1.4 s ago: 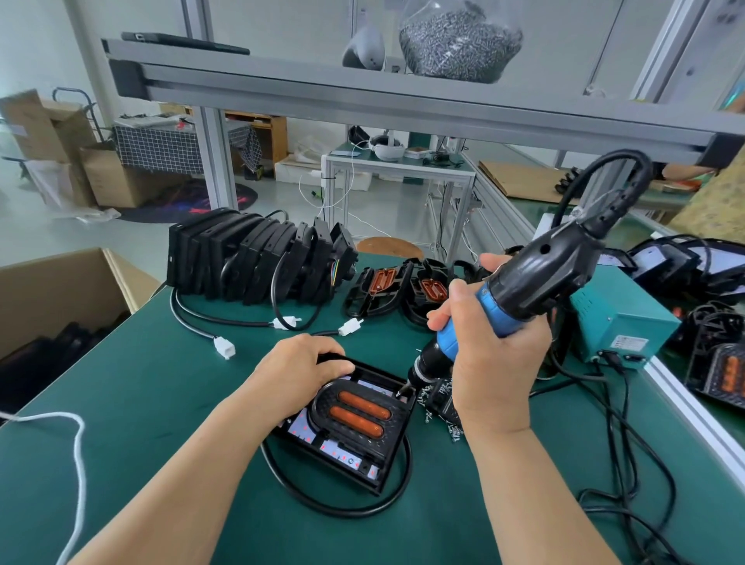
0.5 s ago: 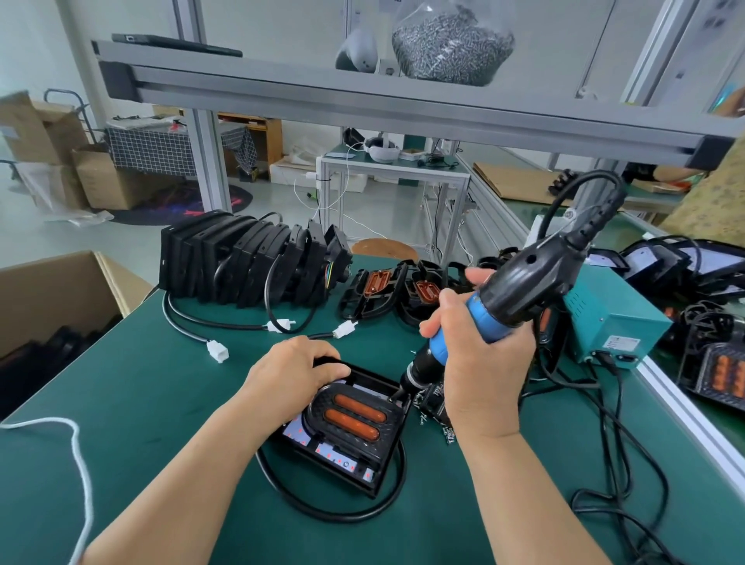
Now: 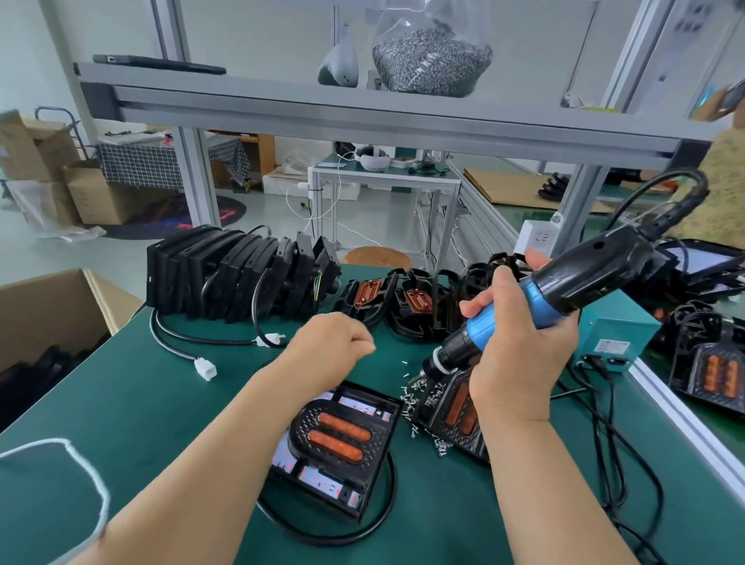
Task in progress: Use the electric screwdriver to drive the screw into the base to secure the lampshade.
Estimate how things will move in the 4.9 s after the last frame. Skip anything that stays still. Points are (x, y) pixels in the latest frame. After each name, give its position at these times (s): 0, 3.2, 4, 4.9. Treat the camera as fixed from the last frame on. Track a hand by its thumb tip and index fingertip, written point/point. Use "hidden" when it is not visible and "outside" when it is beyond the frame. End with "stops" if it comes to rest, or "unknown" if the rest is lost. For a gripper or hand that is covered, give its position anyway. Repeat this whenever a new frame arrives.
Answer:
blue and black electric screwdriver: (530, 303) (521, 303) (466, 352) (445, 372)
assembled black lamp with orange strips: (331, 443) (329, 441) (318, 418) (316, 420)
left hand: (370, 344)/(372, 350) (360, 392)/(365, 382) (328, 355)/(321, 379) (326, 355)/(309, 392)
right hand: (501, 270)/(523, 252) (484, 265)/(492, 256) (426, 322)/(441, 309) (402, 347)/(419, 335)

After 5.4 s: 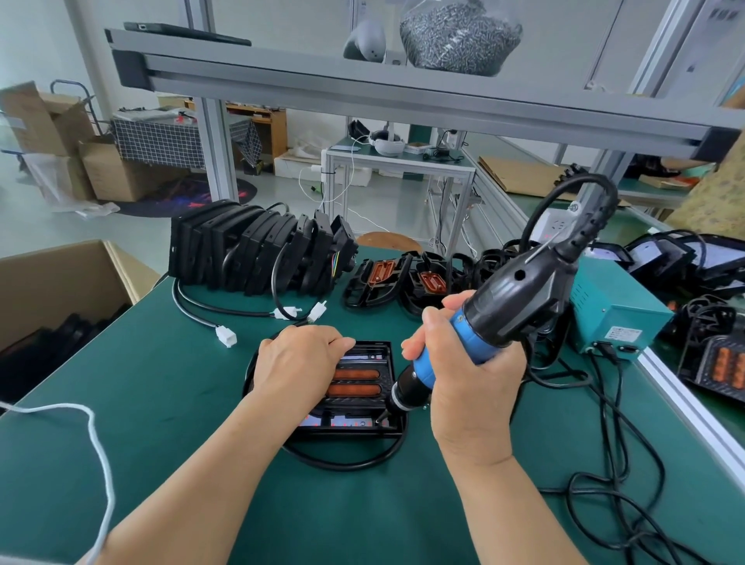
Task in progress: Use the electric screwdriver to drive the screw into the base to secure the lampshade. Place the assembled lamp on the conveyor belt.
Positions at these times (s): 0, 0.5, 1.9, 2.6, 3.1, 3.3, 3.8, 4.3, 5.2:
blue and black electric screwdriver: (475, 332) (518, 328) (537, 403) stops
assembled black lamp with orange strips: (333, 388) (334, 388) (332, 417) (327, 432) (310, 414) (390, 317) outside outside outside
left hand: (344, 328)/(332, 356) (343, 327)/(329, 356) (346, 350)/(356, 357) (255, 364)/(263, 370) (262, 273)/(304, 314) (267, 257)/(362, 289) (731, 304)/(732, 282) outside unknown
right hand: (427, 313)/(442, 312) (523, 264)/(514, 293) (330, 353)/(337, 377) (356, 422)/(329, 385) (347, 401)/(326, 359) (413, 327)/(403, 300) outside outside outside

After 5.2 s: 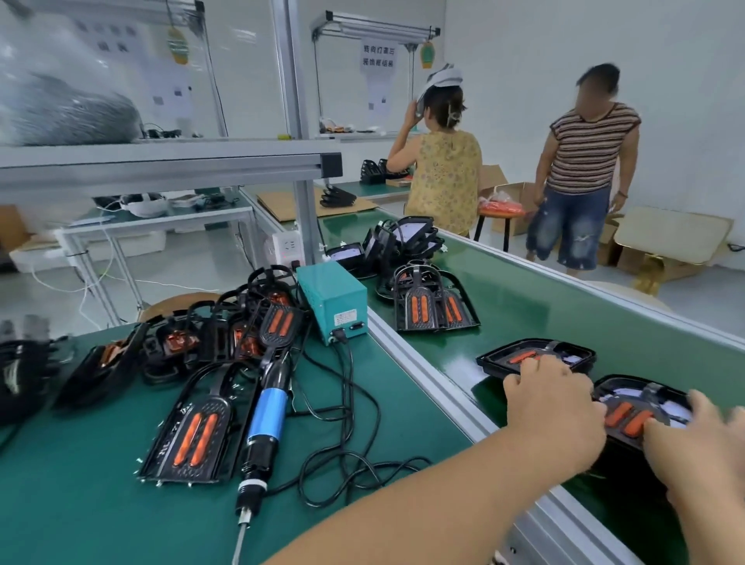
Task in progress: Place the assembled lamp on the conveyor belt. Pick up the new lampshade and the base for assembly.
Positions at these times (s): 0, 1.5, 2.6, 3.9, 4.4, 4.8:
black lamp base with LED board and cable: hidden outside (25, 459) outside outside outside
black lampshade frame with orange strips: (198, 426) (198, 426) hidden (215, 428) (150, 387) (32, 438)
right hand: (648, 433)/(685, 397) (56, 393)/(56, 374) (56, 380)/(62, 413) (247, 373)/(227, 351) (215, 299)/(199, 298) (99, 349)/(77, 347)

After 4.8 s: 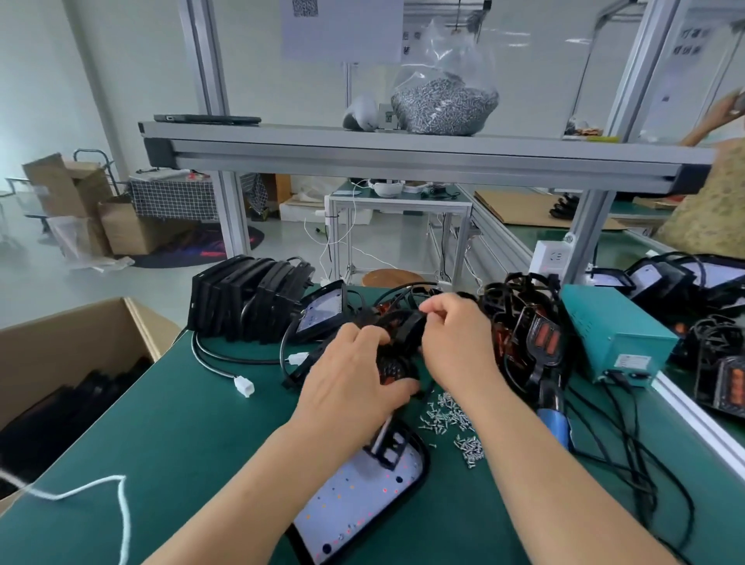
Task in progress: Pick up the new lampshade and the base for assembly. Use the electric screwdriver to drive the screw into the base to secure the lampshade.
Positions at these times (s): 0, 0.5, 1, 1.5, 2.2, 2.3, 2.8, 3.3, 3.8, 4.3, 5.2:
blue and black electric screwdriver: (553, 422) (553, 422) (553, 422) (553, 422) (553, 422) (553, 422) (553, 422) (553, 422) (553, 422) (547, 440) (552, 391)
black lamp base with LED board and cable: (355, 495) (355, 495) (355, 495) (364, 481) (366, 496) (366, 493) (362, 492) (354, 505) (352, 495) (357, 503) (359, 499)
black lampshade frame with orange strips: (393, 373) (350, 400) (339, 453) (364, 467) (357, 487) (358, 486) (355, 485) (348, 499) (346, 486) (353, 489) (357, 493)
left hand: (421, 376)/(393, 332) (374, 396)/(353, 357) (370, 451)/(362, 407) (389, 477)/(379, 422) (388, 357)/(377, 367) (387, 341)/(387, 337) (285, 346)/(302, 339) (158, 389)/(172, 416) (210, 429)/(188, 425) (398, 403)/(395, 410) (424, 451)/(422, 445)
right hand: (437, 316)/(418, 308) (393, 368)/(380, 356) (382, 353)/(380, 371) (386, 386)/(393, 425) (391, 412)/(403, 444) (395, 412)/(407, 442) (398, 411)/(418, 443) (391, 419)/(402, 452) (400, 419)/(415, 453) (472, 399)/(504, 396) (516, 401)/(532, 390)

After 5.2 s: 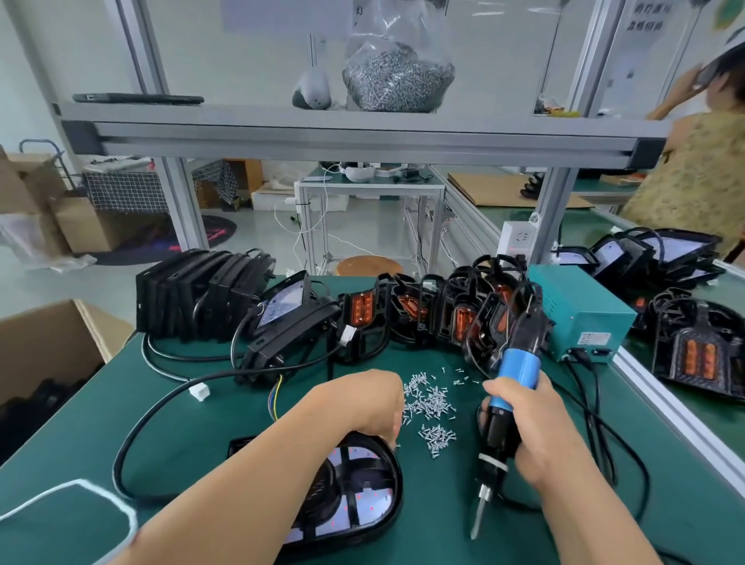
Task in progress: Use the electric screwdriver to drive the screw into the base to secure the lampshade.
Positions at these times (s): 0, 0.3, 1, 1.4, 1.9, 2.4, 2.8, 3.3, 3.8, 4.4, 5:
blue and black electric screwdriver: (516, 375) (509, 349) (575, 283) (547, 280) (530, 277) (491, 295) (383, 334) (334, 351) (311, 347) (292, 352) (420, 302)
black lamp base with LED board and cable: (322, 495) (322, 495) (322, 495) (322, 495) (322, 495) (322, 495) (313, 504) (315, 505) (313, 507) (306, 510) (301, 509)
black lampshade frame with orange strips: (320, 487) (320, 487) (320, 487) (320, 487) (320, 487) (320, 487) (309, 494) (309, 497) (307, 498) (302, 500) (297, 498)
small silver screw: hidden hidden (400, 392) (394, 395) (391, 398) (369, 428) hidden hidden hidden hidden hidden
left hand: (389, 445)/(387, 438) (400, 419)/(401, 423) (391, 401)/(411, 407) (388, 395)/(405, 403) (388, 395)/(405, 409) (337, 372)/(311, 406) (337, 424)/(325, 453) (331, 426)/(311, 450) (323, 429)/(300, 451) (319, 427)/(308, 433) (347, 418)/(324, 442)
right hand: (480, 388)/(496, 375) (468, 348)/(490, 334) (530, 253)/(541, 264) (498, 257)/(515, 255) (471, 255)/(492, 244) (429, 281)/(444, 267) (326, 335)/(346, 318) (287, 358)/(312, 349) (267, 364)/(288, 338) (252, 363)/(277, 351) (374, 291)/(395, 274)

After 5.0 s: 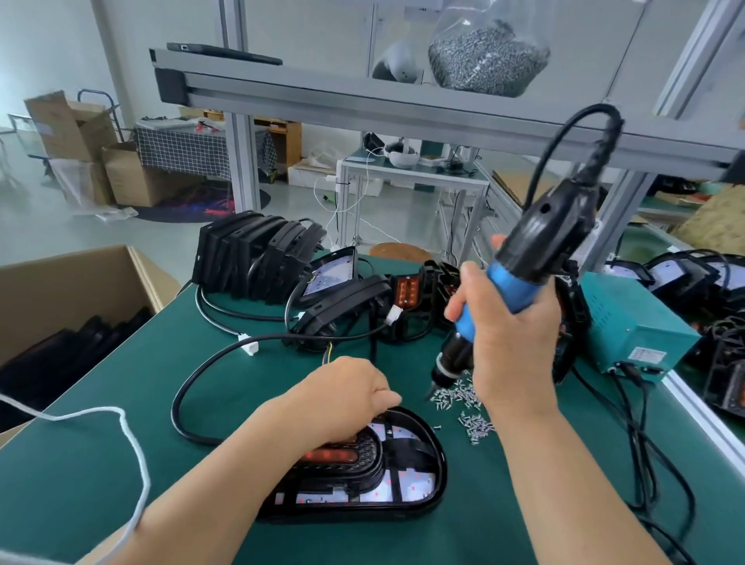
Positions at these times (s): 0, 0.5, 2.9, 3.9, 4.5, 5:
blue and black electric screwdriver: (509, 285) (569, 315) (612, 287) (487, 340) (482, 346) (449, 364)
black lamp base with LED board and cable: (355, 468) (361, 476) (361, 476) (397, 464) (396, 467) (389, 479)
black lampshade frame with orange strips: (350, 458) (355, 464) (355, 464) (387, 453) (386, 454) (385, 464)
left hand: (395, 392)/(370, 411) (450, 435)/(434, 418) (417, 358)/(429, 363) (401, 392)/(388, 402) (402, 391)/(388, 408) (387, 397)/(393, 405)
right hand: (464, 268)/(484, 255) (529, 288)/(550, 283) (575, 250)/(597, 225) (438, 335)/(442, 335) (431, 340)/(438, 345) (393, 367)/(418, 363)

